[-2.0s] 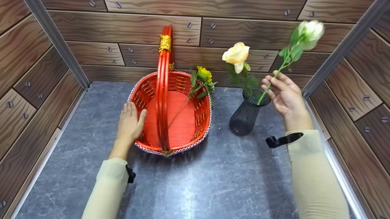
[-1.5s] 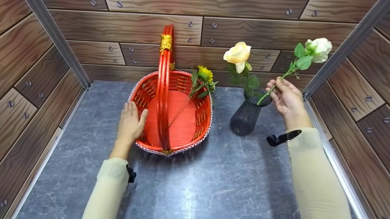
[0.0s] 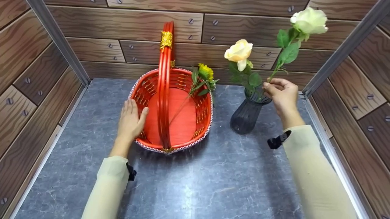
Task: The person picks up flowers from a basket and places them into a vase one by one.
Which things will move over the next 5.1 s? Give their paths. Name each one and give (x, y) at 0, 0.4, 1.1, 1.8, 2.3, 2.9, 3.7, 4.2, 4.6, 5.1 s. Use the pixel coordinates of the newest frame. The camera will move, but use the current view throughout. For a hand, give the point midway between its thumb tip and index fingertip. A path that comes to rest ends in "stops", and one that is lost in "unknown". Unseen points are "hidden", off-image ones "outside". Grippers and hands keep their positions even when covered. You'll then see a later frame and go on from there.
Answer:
white-green rose: (299, 37) (293, 37) (279, 40) (265, 69) stops
right hand: (268, 86) (268, 86) (264, 90) (265, 91) (250, 96) (223, 100) (217, 90) (214, 89) (217, 86) (211, 88)

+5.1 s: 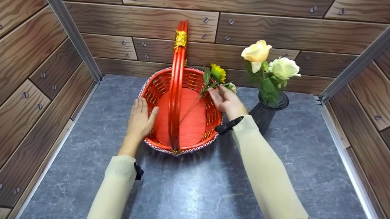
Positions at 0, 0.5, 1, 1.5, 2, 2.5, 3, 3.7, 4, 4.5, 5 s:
small peach rose: (229, 88) (229, 88) (239, 83) (233, 67) (224, 60) (222, 56) (233, 47) (260, 37) (275, 40) (300, 49) (334, 57)
right hand: (223, 89) (219, 87) (220, 89) (218, 93) (220, 98) (220, 100) (228, 97) (244, 92) (253, 92) (268, 97) (290, 96)

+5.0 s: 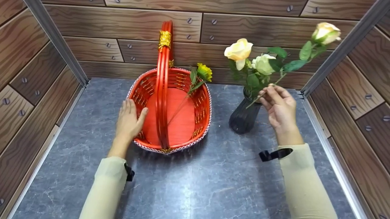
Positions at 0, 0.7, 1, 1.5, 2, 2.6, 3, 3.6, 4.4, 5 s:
small peach rose: (309, 52) (318, 60) (323, 58) (317, 54) (306, 51) (297, 53) (306, 55) (302, 66) (293, 84) (293, 84)
right hand: (272, 90) (287, 89) (288, 85) (282, 86) (275, 88) (269, 92) (273, 88) (272, 98) (256, 101) (220, 98)

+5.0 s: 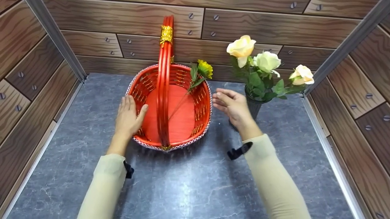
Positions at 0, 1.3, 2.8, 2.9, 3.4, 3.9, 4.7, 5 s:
yellow sunflower: (199, 78) (199, 78) (199, 78) (199, 78) (199, 79) (201, 82) (203, 73) (206, 71)
right hand: (221, 96) (194, 98) (191, 101) (191, 101) (191, 100) (190, 100) (193, 96) (197, 96)

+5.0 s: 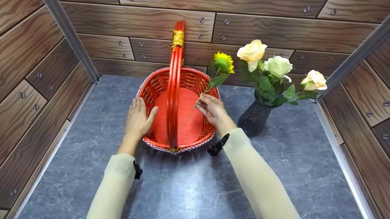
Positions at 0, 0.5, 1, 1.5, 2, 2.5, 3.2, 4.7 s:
yellow sunflower: (216, 75) (221, 67) (229, 54) (255, 53) (292, 53) (325, 49) (328, 44) (302, 59)
right hand: (206, 99) (212, 99) (222, 90) (241, 92) (270, 91) (296, 81) (302, 73) (284, 94)

